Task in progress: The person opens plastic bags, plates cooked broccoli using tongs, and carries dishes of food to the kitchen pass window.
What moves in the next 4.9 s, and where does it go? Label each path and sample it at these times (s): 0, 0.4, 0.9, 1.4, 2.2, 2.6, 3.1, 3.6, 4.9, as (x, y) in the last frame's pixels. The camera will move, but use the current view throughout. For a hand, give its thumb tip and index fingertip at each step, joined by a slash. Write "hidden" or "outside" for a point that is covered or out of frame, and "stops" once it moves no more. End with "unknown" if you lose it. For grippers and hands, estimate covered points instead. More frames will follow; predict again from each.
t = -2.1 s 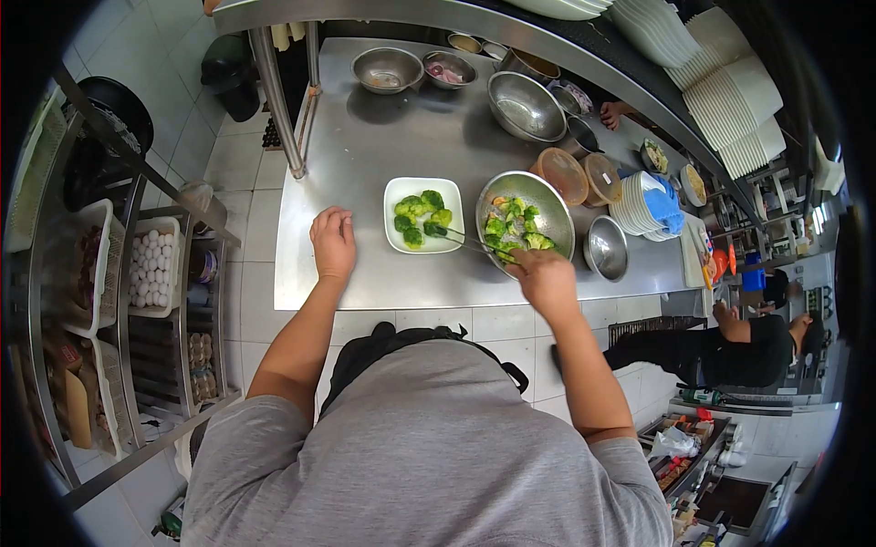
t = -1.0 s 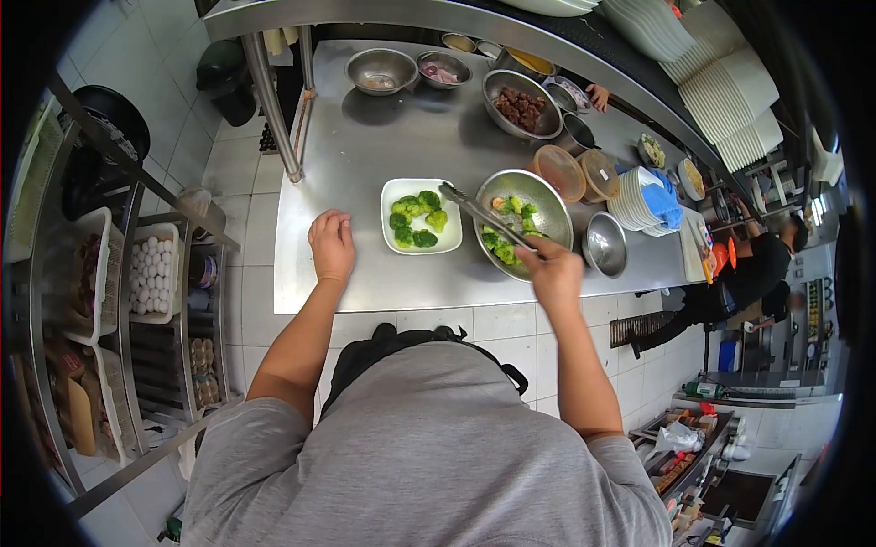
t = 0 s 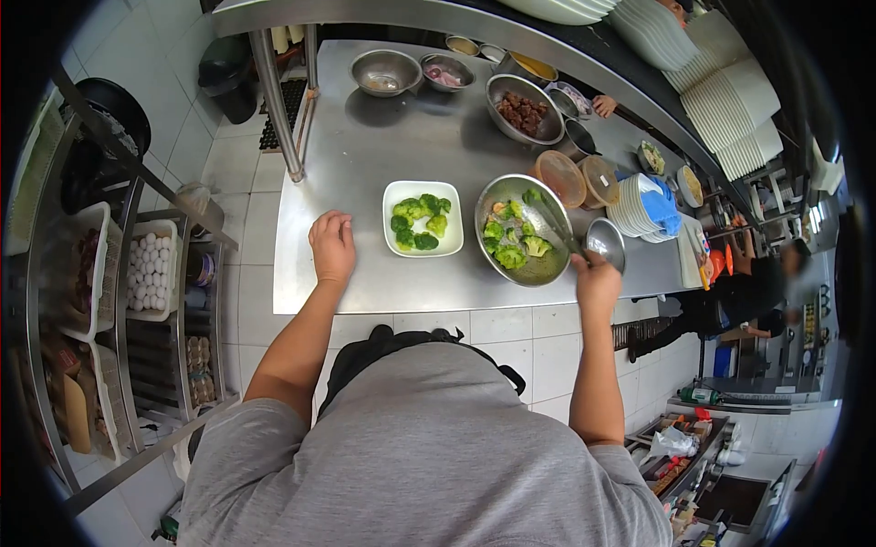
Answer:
metal tongs: (558, 228) (475, 255) (511, 237) (542, 234) (537, 226) (520, 221) (522, 230) (536, 227) (502, 228)
right hand: (574, 256)/(584, 252) (510, 280)/(516, 282) (531, 264)/(545, 259) (556, 256)/(568, 260) (545, 249)/(558, 247) (539, 251)/(547, 246) (534, 262)/(546, 258) (559, 248)/(566, 251) (525, 257)/(534, 244)

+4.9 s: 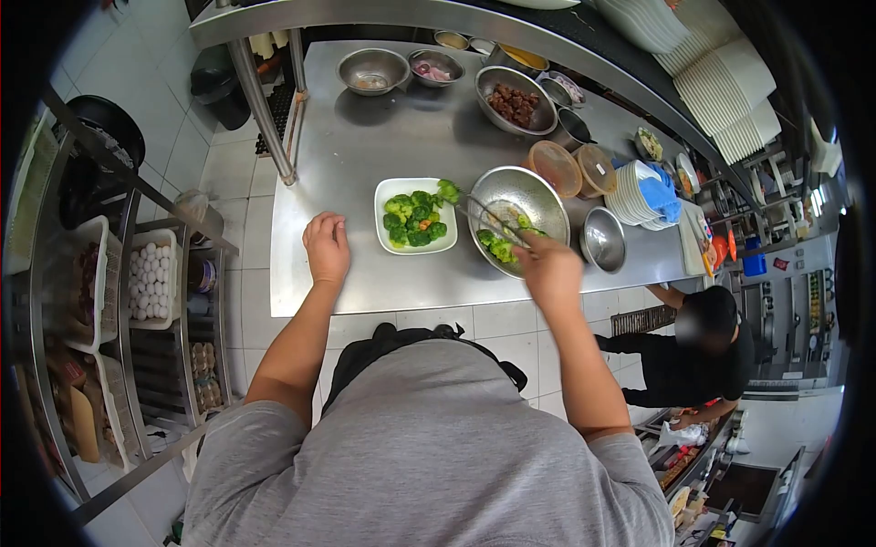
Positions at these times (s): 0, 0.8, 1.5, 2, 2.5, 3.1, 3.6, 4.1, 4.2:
metal tongs: (493, 222) (544, 222) (511, 222) (464, 260) (459, 238) (468, 250) (528, 280) (535, 265) (538, 267)
right hand: (517, 250)/(527, 236) (565, 245)/(576, 237) (541, 257)/(549, 246) (486, 287)/(495, 267) (480, 265)/(484, 248) (483, 275)/(491, 261) (549, 312)/(557, 309) (562, 295)/(562, 306) (566, 296)/(563, 305)

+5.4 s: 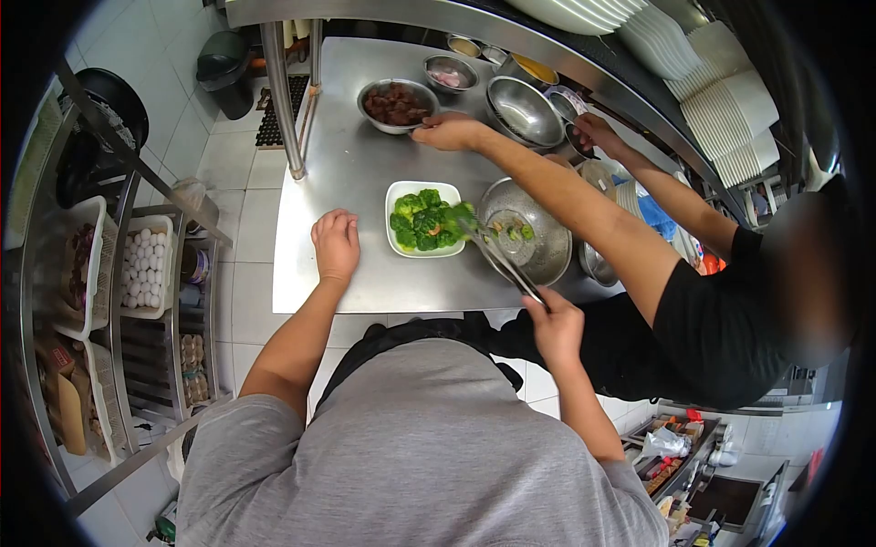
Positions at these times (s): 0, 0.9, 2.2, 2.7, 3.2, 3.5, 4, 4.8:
metal tongs: (505, 263) (532, 255) (536, 257) (484, 256) (537, 245) (528, 253) (482, 251) (497, 256)
right hand: (527, 297)/(538, 289) (551, 286)/(563, 281) (552, 283)/(561, 286) (508, 285)/(522, 274) (554, 270)/(560, 272) (547, 278)/(557, 273) (507, 285)/(518, 270) (518, 284)/(528, 273)

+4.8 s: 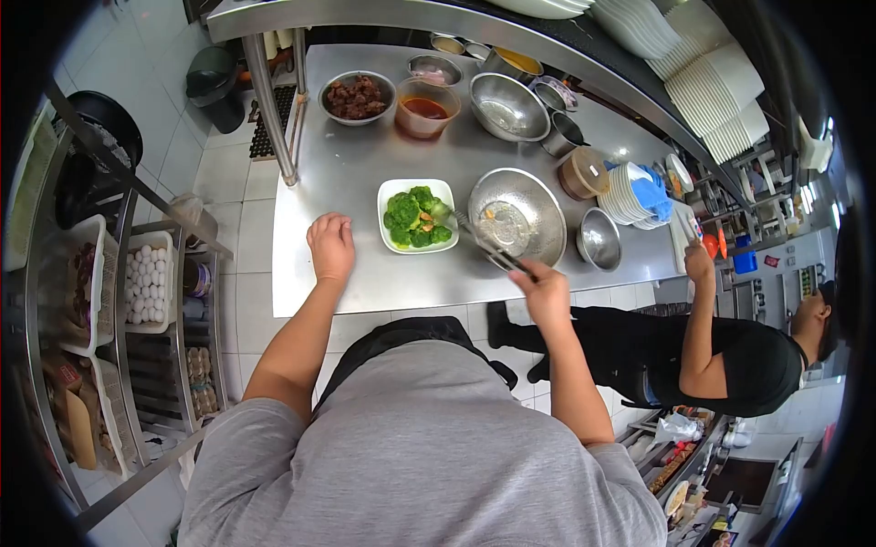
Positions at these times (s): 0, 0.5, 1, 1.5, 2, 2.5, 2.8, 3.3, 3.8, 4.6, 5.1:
metal tongs: (490, 246) (521, 245) (479, 243) (533, 230) hidden hidden hidden hidden hidden hidden hidden
white square dish of broccoli: (418, 216) (418, 216) (418, 216) (417, 220) (567, 307) (669, 427) (671, 427) (699, 432) (699, 449) stops
left hand: (345, 224)/(347, 222) (347, 227)/(345, 221) (370, 234)/(366, 221) (389, 245)/(390, 233) (532, 327)/(537, 304) (662, 425)/(658, 422) (667, 419)/(664, 419) (698, 422)/(696, 424) (698, 443)/(697, 443) (746, 445)/(745, 450) (760, 440)/(759, 443)
right hand: (512, 272)/(522, 261) (538, 269)/(550, 263) (507, 275)/(517, 263) (538, 269)/(548, 263) (628, 354)/(612, 341) (654, 500)/(646, 495) (657, 497)/(651, 493) (673, 483)/(668, 481) (681, 505)/(674, 506) (690, 483)/(681, 484) (685, 487)/(679, 488)

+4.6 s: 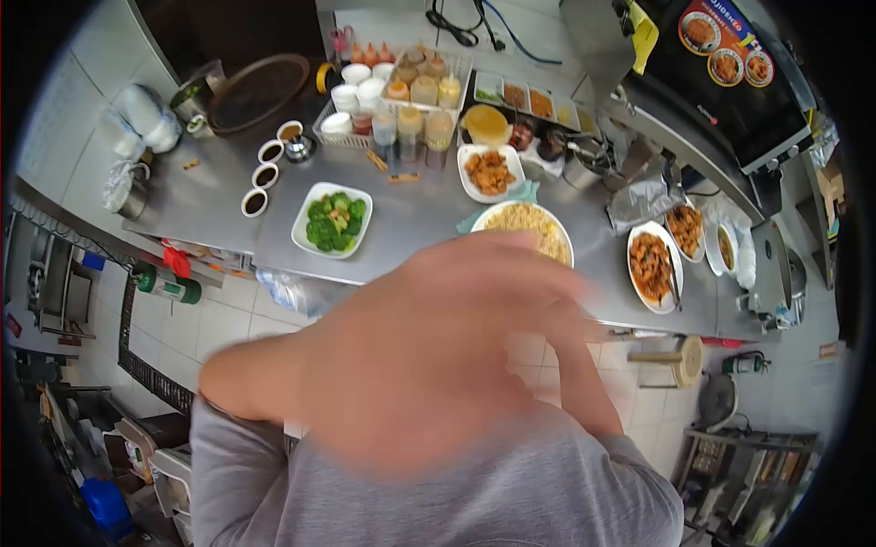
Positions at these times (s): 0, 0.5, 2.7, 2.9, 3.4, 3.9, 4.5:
round plate of fried rice: (523, 238) (523, 238) (523, 238) (523, 238) (523, 238) (523, 238) (503, 266)
left hand: (518, 387)/(561, 324) outside/(731, 543) (836, 312)/(819, 321) (834, 307)/(817, 315) (824, 294)/(808, 298) (763, 238)/(754, 218) (470, 296)/(452, 274)

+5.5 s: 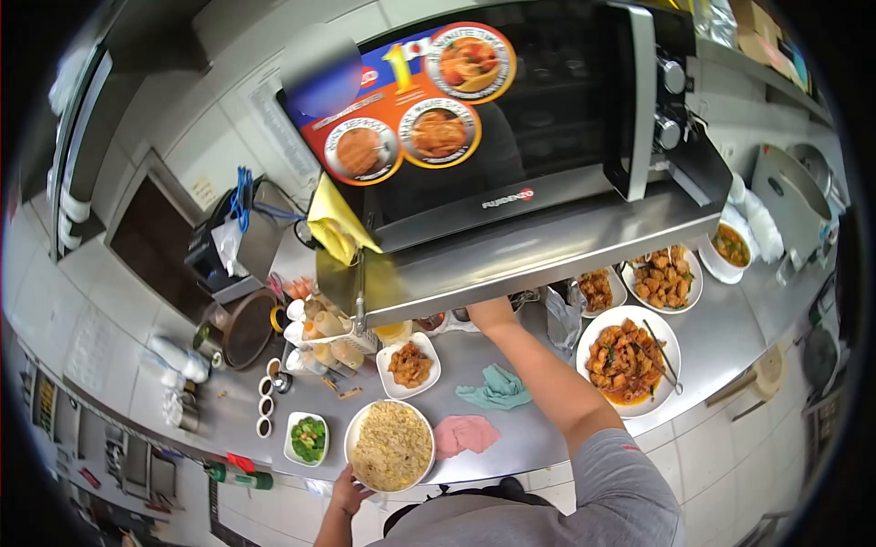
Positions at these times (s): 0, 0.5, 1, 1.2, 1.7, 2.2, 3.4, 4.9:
white rice paddle: hidden (511, 318) (475, 356) (432, 403) (370, 412) (363, 411) (385, 421) (360, 444)
left hand: (349, 465)/(360, 466) (331, 455)/(335, 458) (336, 447)/(341, 449) (338, 441)/(343, 435) (345, 440)/(349, 433) (345, 441)/(348, 434) (356, 408)/(362, 401) (341, 463)/(344, 462)
right hand: (469, 293)/(467, 284) (525, 353)/(530, 337) (499, 396)/(500, 381) (465, 429)/(461, 412) (403, 414)/(381, 402) (394, 404)/(376, 401) (424, 456)/(418, 432) (387, 470)/(387, 453)

